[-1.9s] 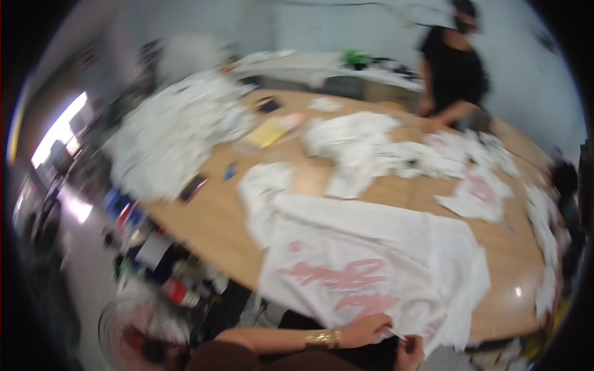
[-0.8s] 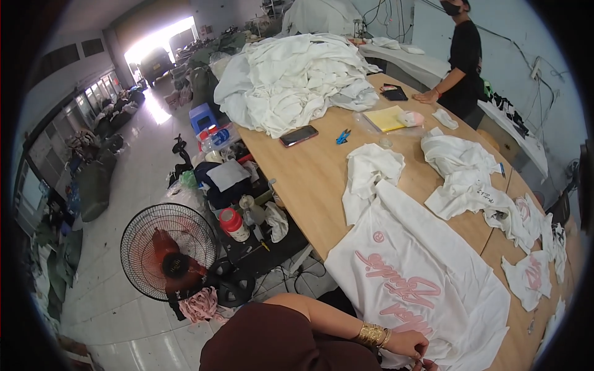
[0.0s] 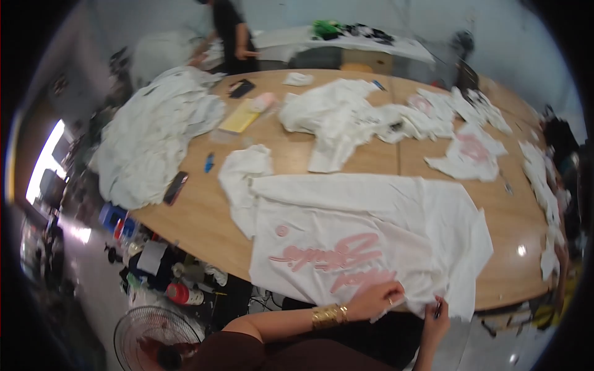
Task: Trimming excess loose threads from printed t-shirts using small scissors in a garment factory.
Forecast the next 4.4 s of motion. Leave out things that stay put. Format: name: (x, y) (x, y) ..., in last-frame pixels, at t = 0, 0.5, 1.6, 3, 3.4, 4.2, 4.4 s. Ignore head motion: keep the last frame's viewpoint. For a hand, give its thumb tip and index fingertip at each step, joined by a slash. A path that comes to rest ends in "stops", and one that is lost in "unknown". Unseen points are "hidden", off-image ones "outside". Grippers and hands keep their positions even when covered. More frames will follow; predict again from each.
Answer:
white t-shirt with large pink script print: (367, 232) (368, 233) (383, 234) (379, 237) (378, 240) stops
blue-handled thread snips: (437, 309) (426, 321) (379, 292) (390, 326) (377, 324) (406, 314) (406, 315)
left hand: (399, 296)/(399, 295) (378, 273)/(377, 272) (365, 284)/(368, 282) (367, 299)/(368, 295) (365, 306)/(368, 301) (370, 311)/(369, 310) (371, 310)/(370, 311)
right hand: (430, 306)/(435, 305) (415, 321)/(425, 314) (378, 294)/(380, 285) (379, 318)/(385, 311) (370, 323)/(365, 328) (395, 305)/(393, 314) (396, 305)/(393, 313)

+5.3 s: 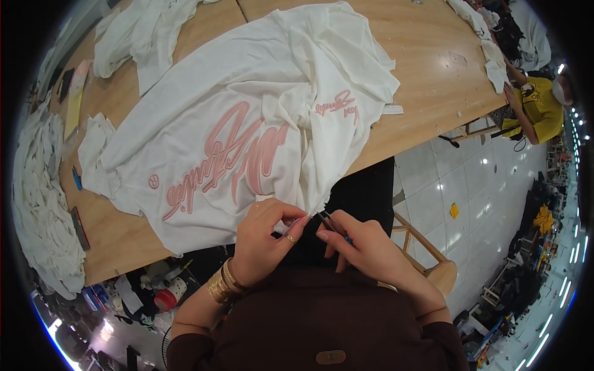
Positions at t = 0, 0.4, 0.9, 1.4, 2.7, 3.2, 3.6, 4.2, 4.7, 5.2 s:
white t-shirt with large pink script print: (248, 114) (248, 115) (249, 112) (249, 112) (248, 112) (247, 111) (249, 110) (249, 109) (251, 110) (214, 116)
blue-handled thread snips: (335, 227) (329, 227) (328, 226) (319, 217) (345, 221) (350, 218) (332, 236) (333, 231) (335, 231) (342, 206)
left hand: (302, 222)/(299, 217) (302, 221)/(300, 216) (302, 220)/(298, 216) (301, 220)/(301, 216) (309, 216)/(310, 207) (301, 217)/(303, 208) (302, 221)/(304, 212) (303, 220)/(305, 210) (306, 222)/(309, 213) (330, 210)/(325, 203)
right hand: (324, 235)/(332, 236) (321, 232)/(328, 236) (320, 231)/(329, 236) (326, 212)/(321, 237) (327, 217)/(333, 204) (332, 221)/(342, 211) (330, 218)/(324, 242) (335, 210)/(324, 237) (338, 211)/(328, 237) (340, 195)/(342, 192)

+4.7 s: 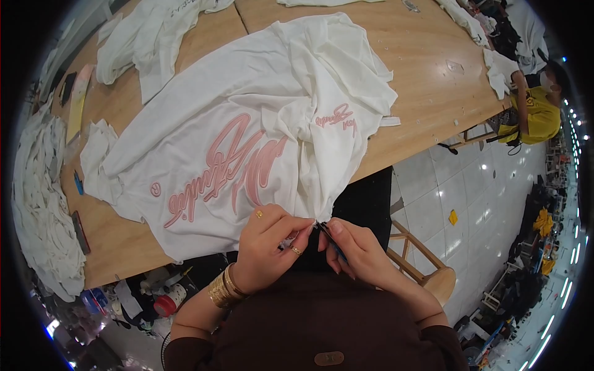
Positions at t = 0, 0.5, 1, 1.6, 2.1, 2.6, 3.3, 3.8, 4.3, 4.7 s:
white t-shirt with large pink script print: (250, 123) (213, 128) (190, 156) (196, 149) (212, 133) (246, 121) stops
blue-handled thread snips: (331, 241) (338, 216) (343, 196) (350, 186) (368, 196) (336, 231) (326, 240) (331, 247) (331, 246) (333, 241)
left hand: (304, 232)/(306, 223) (327, 220)/(322, 214) (308, 204)/(300, 202) (311, 195)/(306, 193) (326, 202)/(320, 198) (301, 226)/(300, 218) stops
right hand: (334, 222)/(325, 247) (337, 205)/(338, 202) (326, 181)/(336, 194) (328, 185)/(340, 180) (353, 193)/(357, 189) (329, 237)/(321, 236) (324, 226)/(315, 245) (329, 228)/(326, 258) (330, 226)/(326, 255) unknown

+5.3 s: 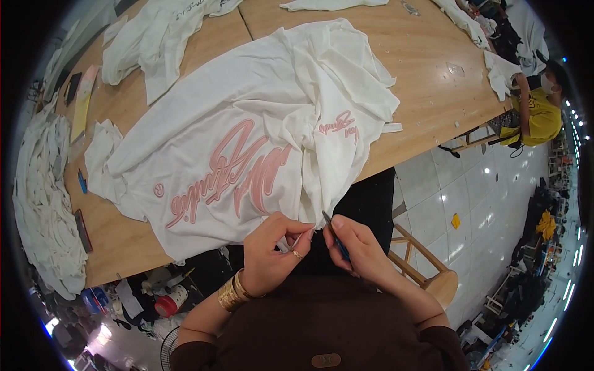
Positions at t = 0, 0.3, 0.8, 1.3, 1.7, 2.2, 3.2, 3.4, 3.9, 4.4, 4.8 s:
blue-handled thread snips: (337, 237) (336, 240) (333, 245) (334, 249) (342, 234) (353, 214) (355, 219) (341, 242) (339, 242) (343, 218) (339, 244)

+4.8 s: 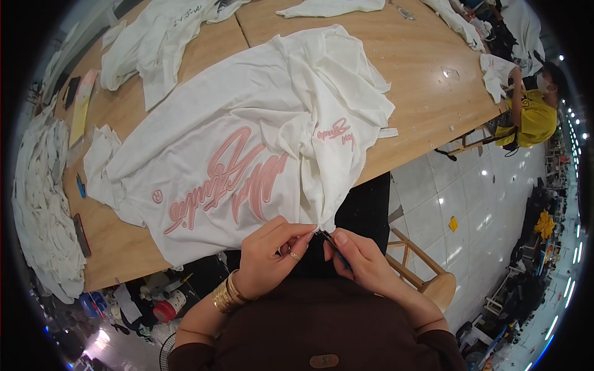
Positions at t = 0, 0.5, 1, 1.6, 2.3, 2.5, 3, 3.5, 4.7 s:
blue-handled thread snips: (335, 249) (330, 239) (335, 247) (351, 211) (346, 236) (347, 232) (331, 240) (329, 239) (361, 228)
right hand: (338, 233)/(332, 258) (334, 233)/(331, 256) (337, 236)/(335, 260) (345, 214)/(340, 226) (328, 232)/(335, 223) (329, 226)/(333, 218) (331, 246)/(332, 247) (329, 245)/(331, 244) (339, 225)/(344, 215)

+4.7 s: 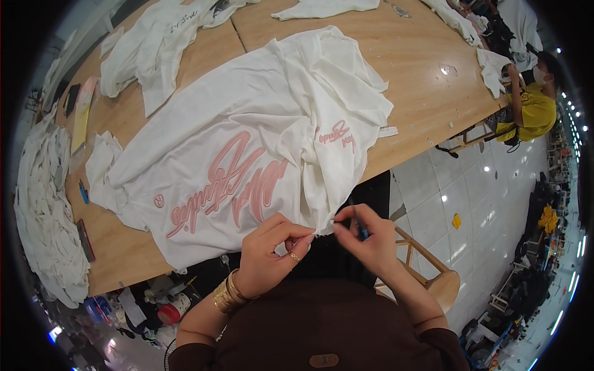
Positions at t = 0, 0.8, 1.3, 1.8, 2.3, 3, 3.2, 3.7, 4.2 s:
blue-handled thread snips: (361, 228) (364, 238) (338, 251) (337, 249) (341, 240) (341, 251) (343, 244) (341, 253) (341, 253)
left hand: (306, 240)/(309, 231) (316, 229)/(317, 221) (309, 236)/(311, 227) (310, 237)/(312, 227) (314, 239)/(318, 229) stops
right hand: (339, 225)/(344, 215) (340, 230)/(347, 224) (338, 237)/(328, 252) (340, 234)/(330, 252) (346, 218)/(336, 244) (344, 230)/(334, 261) (346, 224)/(335, 251) (344, 233)/(334, 264) (341, 232)/(334, 259)

